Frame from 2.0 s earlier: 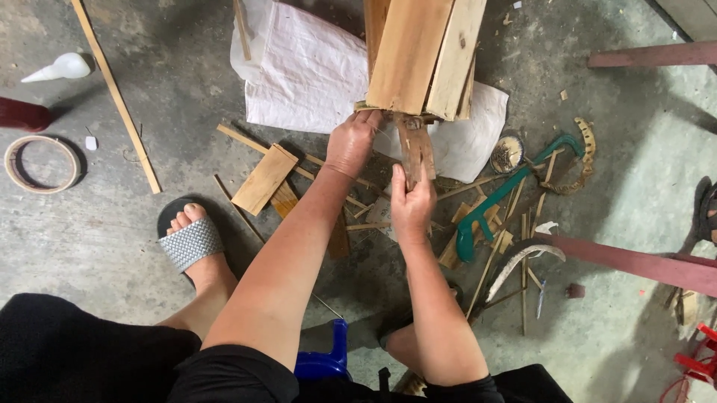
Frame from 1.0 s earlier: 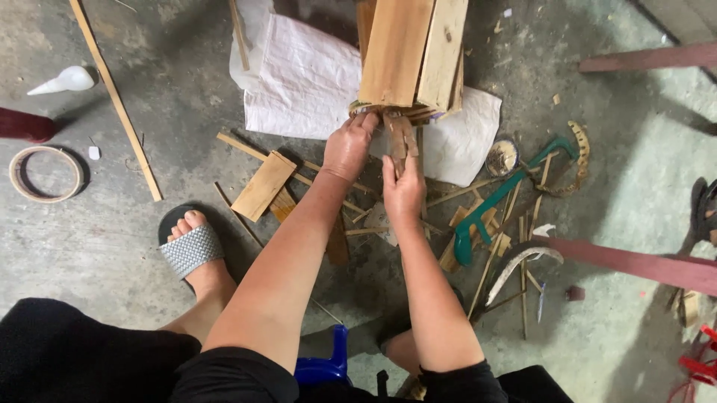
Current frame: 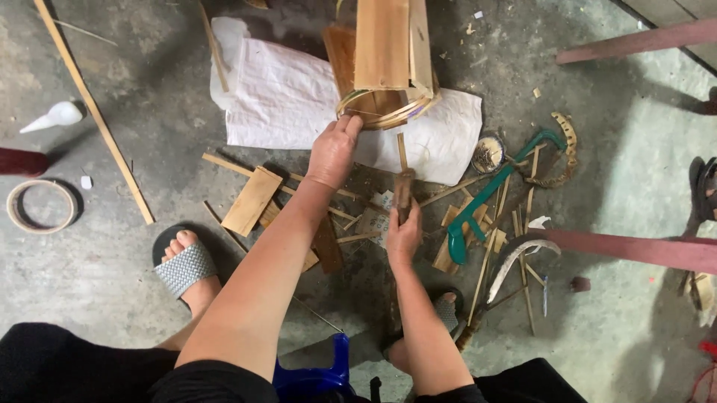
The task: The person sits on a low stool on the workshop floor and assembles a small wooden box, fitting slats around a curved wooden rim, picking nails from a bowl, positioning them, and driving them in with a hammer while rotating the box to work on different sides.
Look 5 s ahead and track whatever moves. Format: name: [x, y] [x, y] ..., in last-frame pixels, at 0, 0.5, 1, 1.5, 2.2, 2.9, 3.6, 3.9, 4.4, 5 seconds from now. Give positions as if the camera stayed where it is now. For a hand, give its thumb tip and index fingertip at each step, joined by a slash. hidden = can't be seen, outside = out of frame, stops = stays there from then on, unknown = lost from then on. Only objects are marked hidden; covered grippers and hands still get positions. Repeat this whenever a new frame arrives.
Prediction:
wooden slat box with curved rims: [383, 62] [387, 54] [385, 48] [381, 49] [441, 40] [665, 266] [560, 351] [534, 300] [505, 225] [548, 245]
claw hammer with wooden handle: [401, 218] [380, 248] stops
left hand: [349, 131]/[356, 130] [352, 146]/[362, 141] [362, 111]/[334, 101] [353, 111]/[346, 107] [394, 137]/[382, 104] [450, 207]/[462, 136] [503, 339]/[527, 236] [467, 289]/[463, 197] [399, 227]/[368, 184] [420, 297]/[398, 258]
right hand: [395, 208]/[411, 199] [392, 191]/[397, 188] [385, 113]/[385, 120] [376, 115]/[378, 120] [419, 125]/[425, 118] [604, 298]/[605, 309] [590, 291]/[582, 309] [598, 269]/[590, 290] [598, 302]/[535, 220] [532, 316]/[514, 254]

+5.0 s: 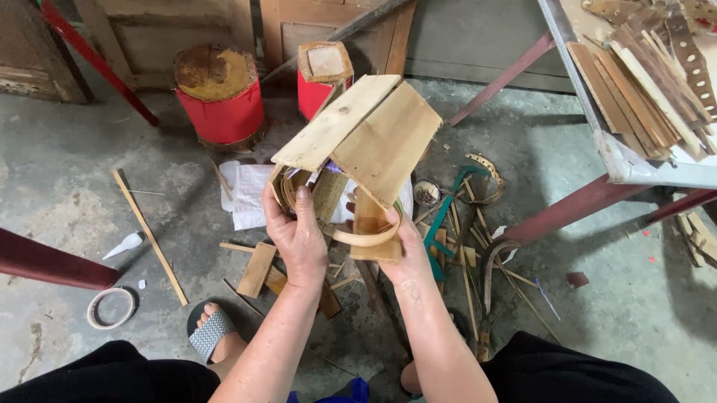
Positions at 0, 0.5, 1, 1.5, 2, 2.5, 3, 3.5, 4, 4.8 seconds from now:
wooden slat box with curved rims: [356, 159] [364, 167] [353, 160] [362, 146] [382, 134] [374, 144] [366, 147] [362, 155] [347, 163] [347, 166]
left hand: [299, 187]/[280, 169] [313, 196]/[295, 175] [300, 194]/[281, 173] [314, 200]/[294, 174] [356, 215]/[337, 188] [316, 191]/[355, 191] [309, 187]/[349, 195] [304, 182]/[340, 187] [291, 187]/[324, 198] [291, 175]/[332, 178]
right hand: [386, 207]/[376, 189] [385, 200]/[386, 189] [395, 203]/[360, 180] [361, 229]/[367, 181] [385, 216]/[400, 183] [393, 223]/[410, 185] [385, 223]/[404, 176] [387, 226]/[404, 178] [369, 225]/[383, 173] [365, 234]/[380, 185]

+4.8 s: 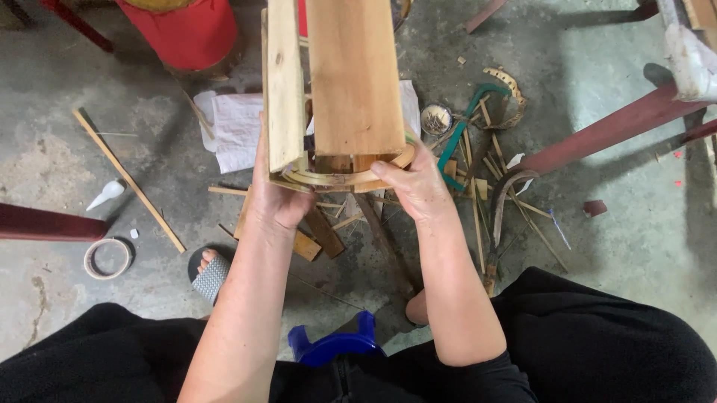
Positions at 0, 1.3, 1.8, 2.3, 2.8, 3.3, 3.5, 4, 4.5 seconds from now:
wooden slat box with curved rims: [334, 90] [374, 77] [353, 81] [344, 62] [292, 66] [325, 57] [325, 59] [335, 62] [333, 68]
left hand: [260, 106]/[317, 107] [369, 190]/[377, 174] [365, 149]/[366, 157] [350, 148]/[345, 140] [310, 156]/[312, 149] [330, 152]/[323, 141] [332, 156]/[327, 143] [330, 150]/[329, 140] [334, 148]/[331, 140]
right hand: [362, 175]/[379, 114] [390, 138]/[409, 108] [367, 140]/[387, 110] [354, 148]/[367, 115] [376, 159]/[387, 105] [355, 164]/[356, 127] [356, 151]/[363, 125] [350, 149]/[361, 129] [350, 154]/[362, 130]

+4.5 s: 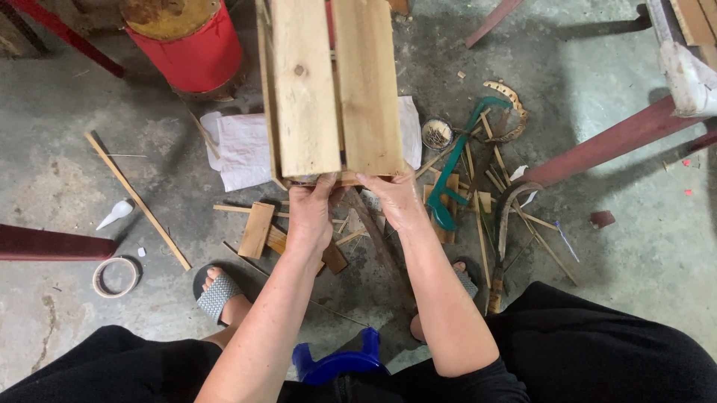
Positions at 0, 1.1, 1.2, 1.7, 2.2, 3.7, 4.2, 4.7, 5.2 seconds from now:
wooden slat box with curved rims: [333, 92] [205, 105] [193, 106] [183, 110] [233, 110] [238, 99] [240, 97] [234, 87] [276, 101]
claw hammer with wooden handle: [379, 244] [381, 232] [377, 229] [372, 227] [375, 239] stops
small metal nail: hidden hidden hidden hidden hidden hidden [437, 140] [433, 119] [373, 138]
left hand: [335, 168]/[332, 160] [264, 165]/[245, 157] [256, 160]/[236, 154] [239, 161]/[217, 154] [276, 157]/[263, 155] [277, 141]/[257, 138] [278, 140]/[260, 136] [280, 142]/[267, 138] [308, 151]/[295, 145]
right hand: [350, 175]/[362, 151] [369, 223]/[375, 208] [368, 235]/[377, 218] [375, 241]/[379, 220] [403, 194]/[400, 194] [434, 140]/[430, 137] [437, 141]/[440, 141] [439, 115]/[440, 100] [381, 140]/[380, 136]

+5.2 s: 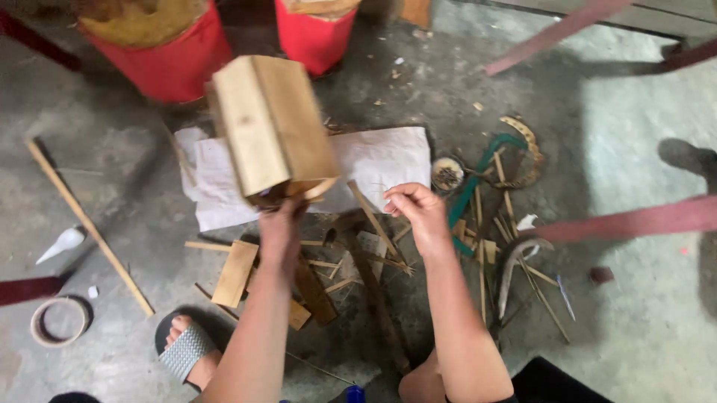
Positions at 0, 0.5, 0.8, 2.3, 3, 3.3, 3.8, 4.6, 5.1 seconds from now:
wooden slat box with curved rims: [272, 132] [311, 118] [306, 116] [295, 122] [306, 125] [306, 126] [305, 131] [300, 138] [300, 142]
small metal nail: [383, 191] [333, 182] [326, 170] hidden hidden hidden hidden hidden hidden
left hand: [305, 194]/[290, 183] [322, 177]/[322, 172] [319, 173]/[324, 174] [323, 203]/[313, 204] [329, 186]/[319, 195] [326, 184]/[316, 196] [331, 182]/[319, 196] [333, 192]/[327, 205] [333, 193]/[325, 204]
right hand: [393, 196]/[391, 190] [341, 185]/[336, 181] [333, 172]/[328, 168] [322, 176]/[320, 176] [332, 180]/[324, 177] [332, 182]/[324, 179] [338, 187]/[323, 178] [340, 193]/[333, 173] [342, 194]/[335, 176]

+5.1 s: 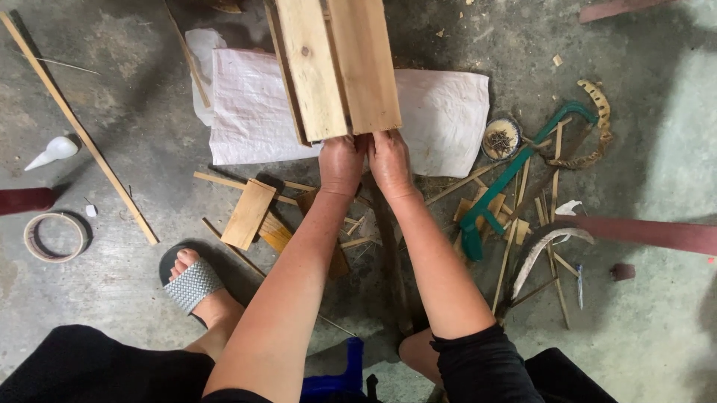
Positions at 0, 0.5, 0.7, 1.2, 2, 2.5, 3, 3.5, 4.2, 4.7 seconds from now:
wooden slat box with curved rims: [336, 69] [330, 69] [330, 66] [331, 66] [337, 66] [337, 64] [337, 62] [335, 55] [332, 53] [330, 50]
claw hammer with wooden handle: [389, 249] [389, 249] [389, 249] [387, 231] [385, 183] [382, 183] [377, 183] [374, 183] [376, 175] [387, 193]
left hand: [365, 140]/[354, 151] [367, 128]/[350, 146] [362, 131]/[349, 145] [366, 130]/[352, 143] [364, 133]/[355, 143] [365, 128]/[355, 137] stops
right hand: [375, 143]/[370, 120] [386, 147]/[379, 124] [380, 186]/[386, 174] [376, 226]/[393, 201] [366, 185]/[384, 168] [365, 184]/[379, 170] [358, 180]/[374, 180] [360, 182]/[375, 171] [359, 175]/[374, 168] [373, 196]/[387, 186]

